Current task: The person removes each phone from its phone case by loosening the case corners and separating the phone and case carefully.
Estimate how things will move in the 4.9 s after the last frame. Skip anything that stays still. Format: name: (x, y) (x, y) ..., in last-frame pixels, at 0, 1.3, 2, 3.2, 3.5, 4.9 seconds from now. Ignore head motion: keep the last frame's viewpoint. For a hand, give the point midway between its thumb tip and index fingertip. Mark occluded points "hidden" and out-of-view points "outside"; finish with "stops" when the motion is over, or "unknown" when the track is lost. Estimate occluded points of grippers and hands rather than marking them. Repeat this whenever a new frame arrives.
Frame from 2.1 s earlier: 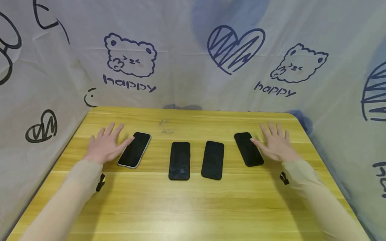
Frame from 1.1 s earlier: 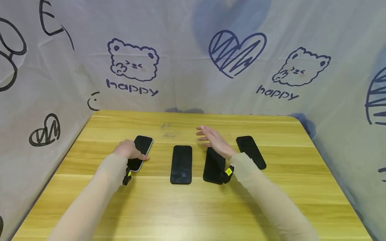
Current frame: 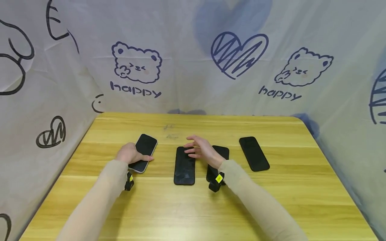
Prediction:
black smartphone: (143, 153) (182, 147) (190, 148) (193, 151) (192, 152) (189, 155)
light blue phone case: (143, 154) (182, 148) (190, 148) (193, 151) (192, 153) (189, 155)
left hand: (146, 155) (184, 147) (193, 147) (194, 150) (193, 151) (191, 154)
right hand: (188, 136) (202, 125) (198, 130) (200, 132) (200, 133) (200, 136)

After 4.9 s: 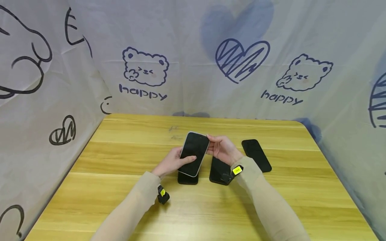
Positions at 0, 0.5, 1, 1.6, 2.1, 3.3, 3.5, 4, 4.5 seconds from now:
black smartphone: (194, 154) (199, 153) (197, 152) (196, 155) (197, 154) (190, 140) (189, 138) (191, 138) (193, 139)
light blue phone case: (194, 155) (199, 154) (197, 153) (196, 155) (197, 155) (189, 141) (189, 139) (190, 138) (193, 140)
left hand: (195, 154) (199, 153) (197, 152) (196, 154) (197, 153) (189, 141) (189, 139) (190, 140) (193, 141)
right hand: (204, 136) (206, 138) (208, 136) (205, 134) (204, 134) (206, 140) (204, 145) (202, 148) (203, 149)

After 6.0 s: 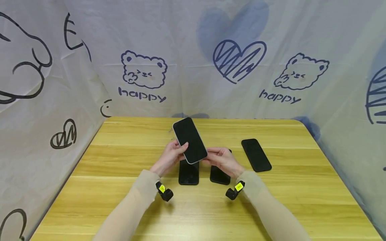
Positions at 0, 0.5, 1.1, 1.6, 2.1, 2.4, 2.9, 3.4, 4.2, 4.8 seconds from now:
black smartphone: (190, 141) (187, 137) (187, 136) (191, 138) (191, 139) (192, 139) (195, 138) (196, 140) (202, 138) (229, 131)
light blue phone case: (190, 141) (186, 138) (186, 137) (190, 138) (190, 140) (187, 140) (181, 136) (186, 143) (174, 142) (162, 153)
left hand: (189, 141) (186, 138) (186, 138) (190, 140) (190, 141) (191, 140) (190, 140) (189, 142) (170, 141) (157, 150)
right hand: (201, 150) (206, 146) (206, 146) (206, 148) (205, 144) (201, 145) (197, 144) (200, 145) (206, 141) (229, 134)

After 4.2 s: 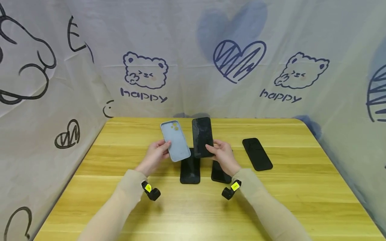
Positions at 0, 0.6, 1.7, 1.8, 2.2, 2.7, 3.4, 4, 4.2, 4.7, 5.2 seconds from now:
black smartphone: (203, 137) (230, 130) (231, 132) (232, 133) (231, 133) (232, 133) stops
light blue phone case: (176, 141) (163, 152) (160, 161) (160, 161) (159, 163) (160, 166) (161, 168) (161, 167) (161, 167) (161, 167) (161, 164)
left hand: (171, 140) (158, 149) (154, 162) (154, 162) (154, 163) (154, 165) (154, 165) (154, 164) (154, 164) (154, 164) (163, 151)
right hand: (207, 141) (230, 133) (233, 132) (233, 132) (232, 133) (234, 134) (238, 132) (239, 132) (239, 132) (236, 130) (222, 133)

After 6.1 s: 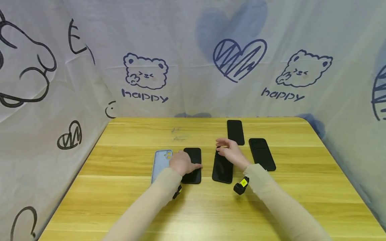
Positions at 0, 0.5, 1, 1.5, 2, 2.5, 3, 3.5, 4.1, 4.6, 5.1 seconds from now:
black smartphone in dark case: (192, 165) (193, 166) (193, 165) (193, 164) (195, 159) (196, 156) (198, 156) (198, 158) stops
right hand: (215, 142) (215, 145) (215, 144) (216, 145) (218, 143) (215, 137) (208, 138) (208, 141) stops

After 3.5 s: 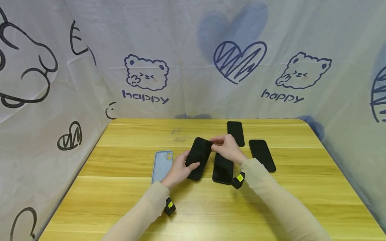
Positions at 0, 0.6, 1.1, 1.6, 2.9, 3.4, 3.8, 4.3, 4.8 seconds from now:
black smartphone in dark case: (198, 159) (198, 159) (198, 160) (198, 161) (198, 161) (198, 157) (192, 147) stops
left hand: (198, 156) (198, 156) (198, 157) (198, 157) (198, 157) (196, 154) (191, 144) stops
right hand: (209, 142) (209, 143) (210, 144) (211, 144) (210, 142) (210, 141) (207, 148) (205, 153) (205, 152)

